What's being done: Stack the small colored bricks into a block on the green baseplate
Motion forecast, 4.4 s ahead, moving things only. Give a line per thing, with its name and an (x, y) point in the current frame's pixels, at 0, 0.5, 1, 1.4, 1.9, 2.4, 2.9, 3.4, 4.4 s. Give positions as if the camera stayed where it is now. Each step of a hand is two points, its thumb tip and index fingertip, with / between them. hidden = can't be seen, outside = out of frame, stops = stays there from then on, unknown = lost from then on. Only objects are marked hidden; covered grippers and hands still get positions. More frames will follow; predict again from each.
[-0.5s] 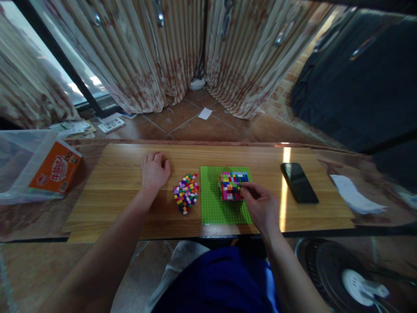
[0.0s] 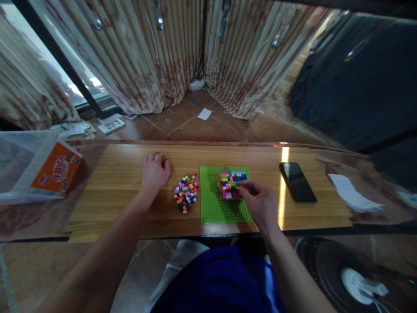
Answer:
small pale toy brick: (184, 212) (184, 212) (184, 210) (185, 210) (233, 196) (242, 188) stops
right hand: (239, 186)/(239, 184) (207, 210)/(200, 208) (186, 213)/(181, 215) (188, 213)/(182, 214) (238, 200)/(231, 196) (243, 189)/(242, 188) stops

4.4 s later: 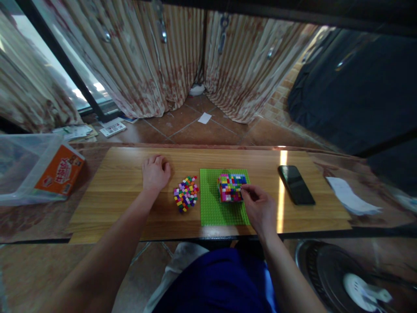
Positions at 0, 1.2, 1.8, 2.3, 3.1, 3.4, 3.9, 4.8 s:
small yellow toy brick: (185, 210) (185, 210) (185, 210) (184, 208) (183, 206) (189, 208) (247, 191) (245, 187)
right hand: (242, 189)/(240, 189) (242, 189)/(240, 188) (242, 190)/(241, 189) (192, 216)/(186, 211) (185, 210)/(183, 210) (192, 209)/(188, 211) (247, 193)/(244, 193) (245, 189)/(245, 186)

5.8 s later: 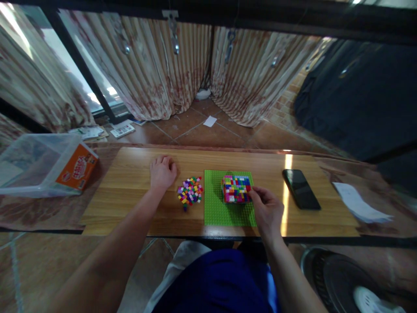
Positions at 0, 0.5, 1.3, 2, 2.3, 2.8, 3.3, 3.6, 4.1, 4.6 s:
small dark blue toy brick: (184, 209) (184, 209) (185, 207) (253, 195) (250, 193) (248, 192) (248, 193) hidden hidden hidden
right hand: (251, 190)/(251, 188) (222, 210)/(218, 207) (186, 211)/(186, 212) (254, 196)/(252, 194) (251, 193)/(250, 192) (249, 192)/(250, 191) (249, 192)/(250, 193) (256, 195)/(256, 196) (208, 206)/(204, 205) (200, 203)/(196, 204)

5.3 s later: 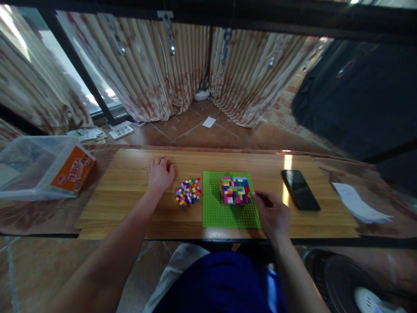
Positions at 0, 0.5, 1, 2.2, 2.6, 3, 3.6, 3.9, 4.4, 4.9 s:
small toy brick: hidden hidden hidden hidden hidden (196, 202) (214, 207) (251, 200) (248, 195) (247, 195)
right hand: (254, 195)/(254, 194) (251, 194)/(249, 193) (250, 194)/(250, 192) (253, 197)/(253, 195) (215, 215)/(208, 212) (199, 203)/(194, 199) (218, 211)/(210, 207) (253, 202)/(249, 198) (248, 196)/(247, 193) (249, 196)/(249, 193)

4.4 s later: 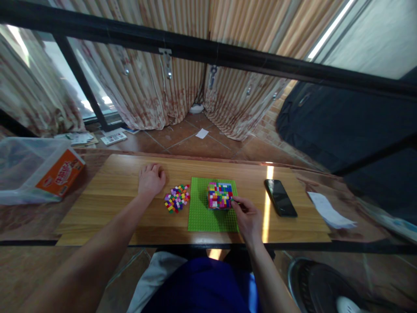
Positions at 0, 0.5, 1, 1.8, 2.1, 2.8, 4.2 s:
small toy brick: hidden hidden hidden hidden (181, 209) (212, 212) (231, 202)
right hand: (233, 202)/(232, 199) (233, 201)/(234, 200) (233, 202)/(235, 200) (195, 215)/(190, 213) (184, 211)/(178, 210) (214, 214)/(210, 213) (232, 201)/(233, 199)

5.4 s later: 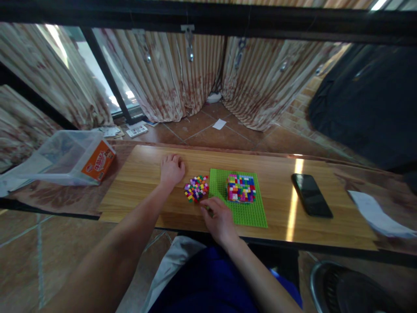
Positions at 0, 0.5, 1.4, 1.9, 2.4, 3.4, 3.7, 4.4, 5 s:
small green toy brick: hidden (197, 199) (240, 202) (249, 193) (251, 193) (252, 191) hidden hidden hidden
small toy brick: hidden hidden hidden hidden hidden hidden hidden (192, 202) (204, 202)
right hand: (204, 208)/(198, 206) (200, 201)/(195, 199) (244, 206)/(239, 203) (252, 194)/(248, 193) (253, 195)/(250, 193) (254, 192)/(251, 191) (252, 194)/(248, 192) (195, 204)/(193, 203) (208, 205)/(201, 204)

